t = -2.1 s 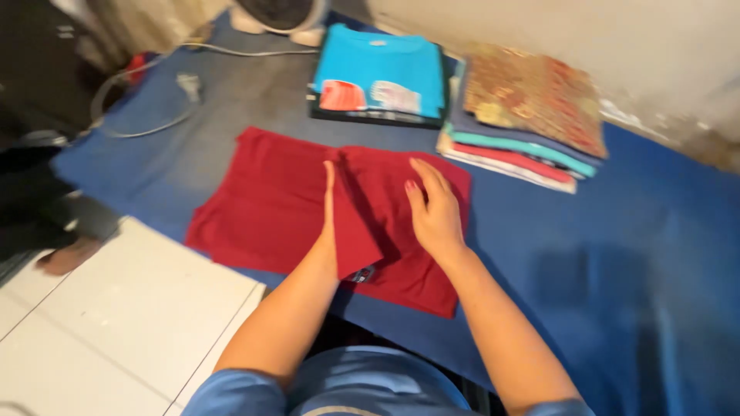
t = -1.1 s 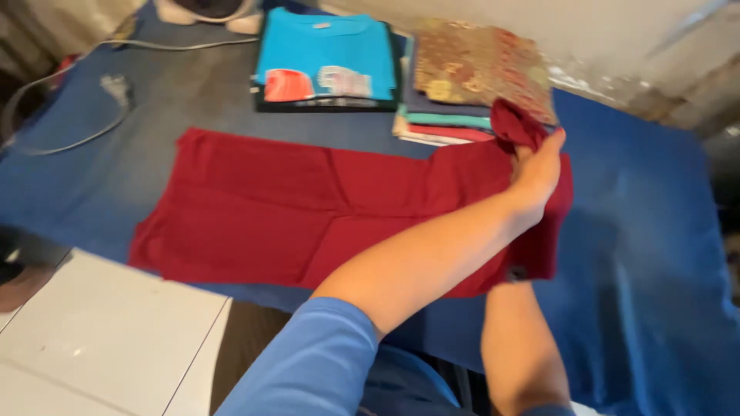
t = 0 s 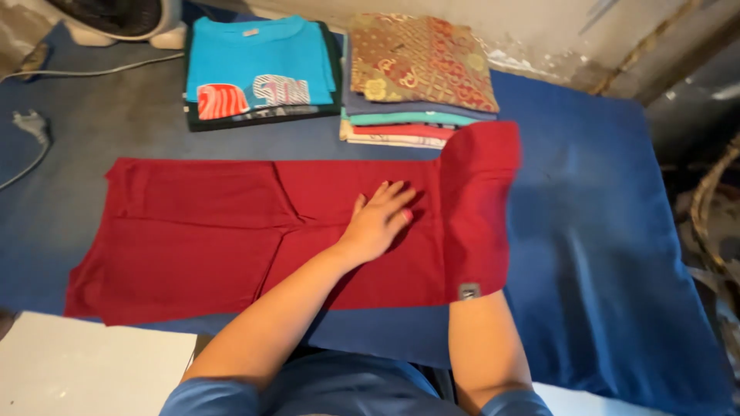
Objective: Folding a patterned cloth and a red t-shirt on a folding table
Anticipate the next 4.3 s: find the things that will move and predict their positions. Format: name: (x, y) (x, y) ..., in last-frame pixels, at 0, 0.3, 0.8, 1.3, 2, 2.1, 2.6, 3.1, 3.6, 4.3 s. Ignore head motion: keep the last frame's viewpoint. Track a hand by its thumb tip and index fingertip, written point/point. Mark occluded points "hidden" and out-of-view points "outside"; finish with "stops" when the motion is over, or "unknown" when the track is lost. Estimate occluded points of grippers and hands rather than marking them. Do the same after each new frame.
red t-shirt: (306, 235) (261, 238) (256, 243) (254, 238) (257, 238) (258, 236) (253, 240) (253, 240) (255, 240) (253, 246)
left hand: (408, 213)/(415, 191) (313, 178)/(324, 181) (315, 206)/(278, 169) (348, 260)/(345, 212) (328, 194)/(320, 171) (324, 198)/(316, 172) (325, 209)/(312, 169) (330, 273)/(320, 228) (334, 193)/(323, 159) (345, 262)/(339, 218)
right hand: (380, 167)/(392, 140) (337, 184)/(344, 164) (354, 198)/(355, 176) (350, 196)/(354, 173) (337, 191)/(330, 168) (338, 188)/(331, 165) (348, 191)/(351, 159) (353, 261)/(355, 220) (339, 204)/(338, 173) (349, 223)/(347, 183)

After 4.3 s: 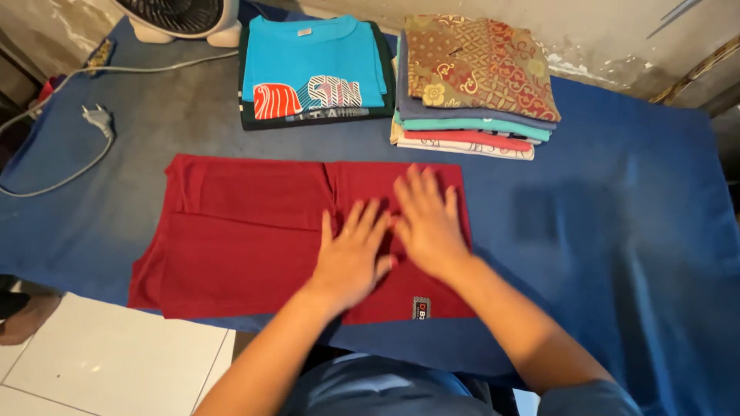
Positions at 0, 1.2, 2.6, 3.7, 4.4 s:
red t-shirt: (303, 239) (257, 231) (247, 227) (236, 226) (256, 236)
left hand: (394, 260)/(388, 216) (259, 156)/(284, 160) (211, 172)/(197, 149) (213, 226)/(201, 196) (220, 174)/(215, 154)
right hand: (398, 220)/(397, 180) (273, 210)/(272, 198) (249, 209)/(241, 172) (264, 317)/(238, 278) (233, 189)/(214, 164)

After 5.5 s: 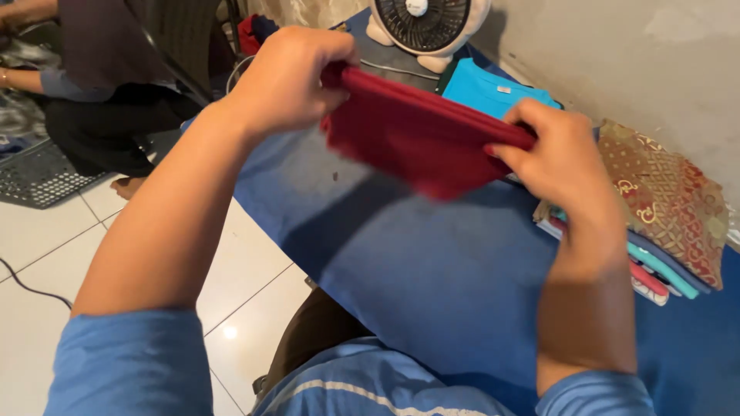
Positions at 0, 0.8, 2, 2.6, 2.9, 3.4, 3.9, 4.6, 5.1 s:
red t-shirt: (422, 129) (383, 218) (384, 220) (380, 221) (387, 219) (382, 212) (378, 216) (378, 217) (389, 225)
left hand: (328, 92)/(336, 80) (379, 175)/(387, 149) (389, 156)/(389, 135) (388, 157)/(382, 137) (375, 155)/(360, 123) (402, 240)/(402, 205) (320, 210)/(306, 173) (357, 287)/(371, 282) (381, 258)/(373, 258)
right hand: (495, 150)/(506, 136) (392, 182)/(394, 160) (393, 168)/(392, 147) (392, 178)/(394, 153) (450, 192)/(463, 175) (409, 238)/(412, 208) (420, 245)/(428, 213) (390, 174)/(405, 141) (406, 195)/(412, 173)

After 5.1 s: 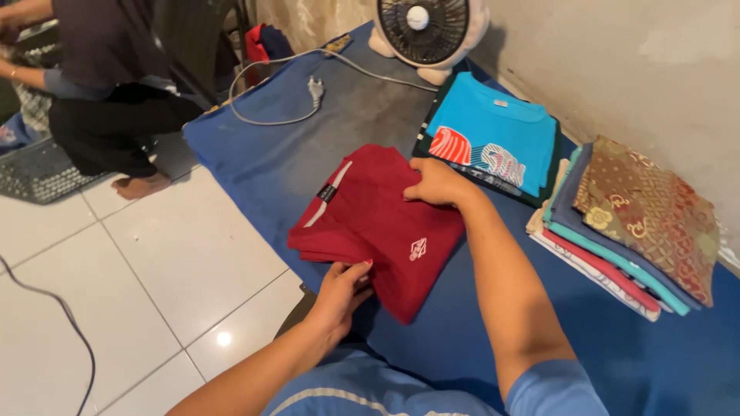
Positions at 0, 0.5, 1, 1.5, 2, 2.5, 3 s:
red t-shirt: (382, 229) (545, 202) (665, 200) (661, 209) (648, 210) stops
left hand: (372, 261)/(365, 261) (509, 189)/(507, 150) (612, 163)/(603, 136) (617, 187)/(627, 156) (652, 174)/(658, 139) (654, 203)/(658, 185) (649, 207)/(653, 187)
right hand: (399, 200)/(406, 179) (605, 217)/(622, 204) (712, 213)/(736, 217) (707, 235)/outside outside (659, 193)/(670, 183) (659, 196)/(672, 185)

